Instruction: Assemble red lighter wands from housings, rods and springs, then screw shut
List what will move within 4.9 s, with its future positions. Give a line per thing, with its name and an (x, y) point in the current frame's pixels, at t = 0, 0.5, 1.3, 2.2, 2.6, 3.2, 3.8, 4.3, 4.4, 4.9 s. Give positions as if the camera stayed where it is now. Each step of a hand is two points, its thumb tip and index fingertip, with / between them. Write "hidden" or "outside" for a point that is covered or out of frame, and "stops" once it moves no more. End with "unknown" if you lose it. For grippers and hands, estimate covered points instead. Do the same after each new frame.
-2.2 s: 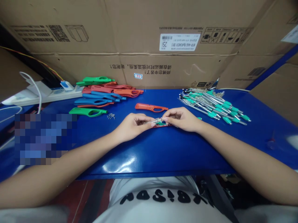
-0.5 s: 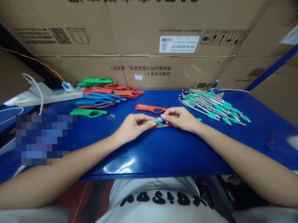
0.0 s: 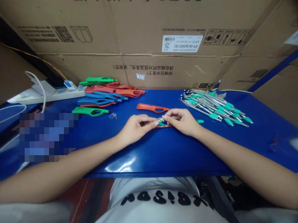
red lighter housing cover: (152, 108) (152, 108) (152, 108) (152, 108) (152, 108) (152, 108) (152, 108) (152, 108) (152, 108) (165, 106)
metal rod with green collar: (200, 121) (200, 119) (180, 120) (199, 118) (199, 117) hidden hidden hidden hidden (181, 122)
small clear fuel tank: (157, 121) (157, 120) (151, 120) (157, 126) (157, 126) (156, 126) hidden hidden hidden (152, 125)
left hand: (159, 124)/(160, 123) (156, 123)/(158, 119) (153, 123)/(154, 119) (157, 128)/(159, 125) (156, 126)/(158, 125) (153, 127)/(156, 123) (155, 132)/(166, 125) (154, 128)/(165, 126) (154, 128)/(165, 127) (150, 122)/(160, 114)
right hand: (160, 118)/(164, 121) (164, 113)/(166, 119) (168, 109)/(167, 111) (162, 122)/(164, 121) (162, 122)/(165, 121) (172, 125)/(169, 123) (169, 123)/(167, 124) (172, 113)/(162, 112) (173, 113)/(163, 111) (171, 109)/(175, 110)

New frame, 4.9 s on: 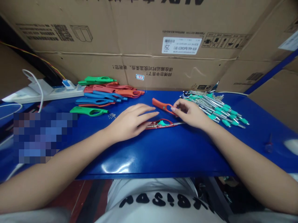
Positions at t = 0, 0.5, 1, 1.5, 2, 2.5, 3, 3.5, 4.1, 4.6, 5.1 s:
red lighter housing half with green trigger: (156, 125) (158, 127) (158, 127) (158, 127) (156, 125) (153, 121) (154, 122) (153, 122) (147, 115) (150, 121) (150, 123)
red lighter housing cover: (164, 107) (158, 120) (158, 124) (158, 124) (156, 123) (153, 118) (154, 120) (153, 120) (147, 114) (150, 119) (150, 122)
metal rod with green collar: (180, 123) (190, 122) (201, 120) (200, 120) (199, 119) (200, 119) (201, 118) (190, 114) (179, 110) (171, 116) (169, 120)
left hand: (150, 123)/(159, 115) (151, 125)/(155, 119) (150, 130)/(155, 124) (150, 131)/(156, 124) (150, 128)/(153, 123) (150, 119)/(151, 121) (153, 126)/(154, 122) (153, 125)/(154, 118) (147, 118)/(145, 116) (151, 124)/(154, 115) (152, 126)/(156, 119)
right hand: (170, 110)/(174, 111) (165, 123)/(161, 115) (165, 127)/(161, 121) (164, 128)/(160, 121) (165, 126)/(161, 122) (164, 124)/(160, 114) (167, 122)/(161, 119) (169, 120)/(168, 120) (183, 111)/(182, 107) (167, 120)/(165, 120) (167, 122)/(168, 120)

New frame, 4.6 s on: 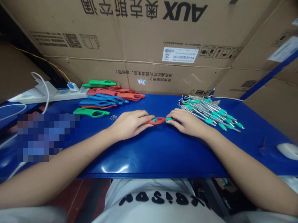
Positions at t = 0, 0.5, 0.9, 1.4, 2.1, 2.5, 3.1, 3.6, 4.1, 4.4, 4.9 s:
red lighter housing half with green trigger: (151, 123) (150, 125) (151, 128) (150, 129) (151, 122) (154, 121) (154, 121) (153, 120) (153, 120) (155, 121) hidden
red lighter housing cover: (151, 121) (150, 124) (151, 127) (150, 128) (151, 120) (154, 119) (154, 119) (153, 118) (154, 118) (155, 119) hidden
metal rod with green collar: (170, 119) (169, 122) (169, 125) (169, 127) (172, 118) (175, 117) (174, 118) (184, 119) stops
screwdriver with dark red handle: (263, 149) (263, 149) (263, 149) (263, 149) (263, 149) (263, 149) (263, 149) (266, 135) (269, 120) (190, 102) (123, 96)
left hand: (151, 125)/(154, 118) (152, 128)/(156, 121) (153, 131)/(156, 125) (154, 132)/(157, 127) (152, 125)/(154, 113) (148, 125)/(148, 118) (148, 123)/(149, 116) (148, 122)/(149, 117) (148, 122)/(149, 117) (148, 122)/(151, 116) (148, 130)/(155, 124)
right hand: (166, 123)/(165, 122) (166, 125)/(167, 123) (166, 126)/(168, 127) (166, 128)/(167, 129) (169, 121)/(168, 120) (172, 120)/(172, 118) (172, 121)/(176, 120) (234, 134)/(245, 136) (248, 117)/(246, 112) (184, 101)/(183, 103) (118, 92)/(124, 99)

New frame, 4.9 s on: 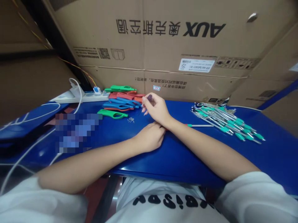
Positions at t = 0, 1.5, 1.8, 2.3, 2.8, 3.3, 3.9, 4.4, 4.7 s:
red lighter housing half with green trigger: hidden (185, 126) (185, 126) (185, 126) (170, 127) (174, 127) stops
red lighter housing cover: hidden (185, 125) (184, 125) (185, 125) (170, 126) (174, 126) stops
screwdriver with dark red handle: (148, 101) (143, 112) (146, 108) (146, 108) (166, 95) (185, 100) (185, 100) (186, 100) (182, 105)
tiny metal screw: hidden (134, 128) (133, 126) (131, 122) (150, 109) (164, 117) (165, 117) (165, 118) (167, 124)
left hand: (163, 134)/(170, 128) (162, 135)/(170, 128) (162, 136)/(172, 127) (162, 136)/(171, 128) (168, 126)/(169, 118) (169, 120)/(166, 115) (167, 119)/(165, 119) (167, 121)/(166, 121) (168, 126)/(168, 126)
right hand: (141, 97)/(145, 103) (138, 108)/(142, 112) (142, 104)/(143, 106) (142, 104)/(143, 107) (170, 81)/(169, 91) (182, 89)/(182, 98) (181, 89)/(181, 98) (177, 91)/(178, 98) (164, 107)/(163, 100)

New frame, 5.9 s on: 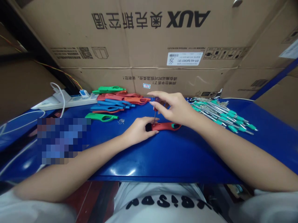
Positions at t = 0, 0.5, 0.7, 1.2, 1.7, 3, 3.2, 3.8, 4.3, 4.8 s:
screwdriver with dark red handle: (156, 108) (156, 109) (156, 109) (155, 111) (156, 111) (156, 111) (155, 111) (155, 112) (156, 112) (155, 114)
left hand: (158, 131)/(160, 123) (158, 133)/(160, 125) (158, 133)/(160, 126) (159, 133)/(157, 129) stops
right hand: (152, 104)/(147, 95) (152, 106)/(147, 99) (152, 106)/(147, 100) (154, 109)/(144, 102) (153, 108)/(148, 107) (153, 108)/(150, 104) (153, 106)/(147, 104) (154, 108)/(148, 108) (151, 113)/(149, 110) (148, 109)/(147, 108)

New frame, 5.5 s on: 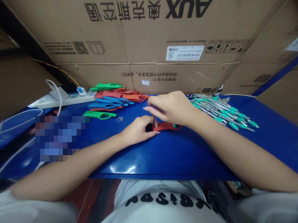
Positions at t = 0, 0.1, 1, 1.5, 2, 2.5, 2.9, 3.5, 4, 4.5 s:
right hand: (147, 108)/(148, 108) (149, 107)/(147, 106) (151, 108)/(143, 107) (152, 110)/(144, 109) (150, 108)/(157, 104) (154, 111)/(159, 115) (148, 111)/(147, 106) (152, 114)/(152, 113) (151, 111)/(155, 106) (150, 110)/(161, 114)

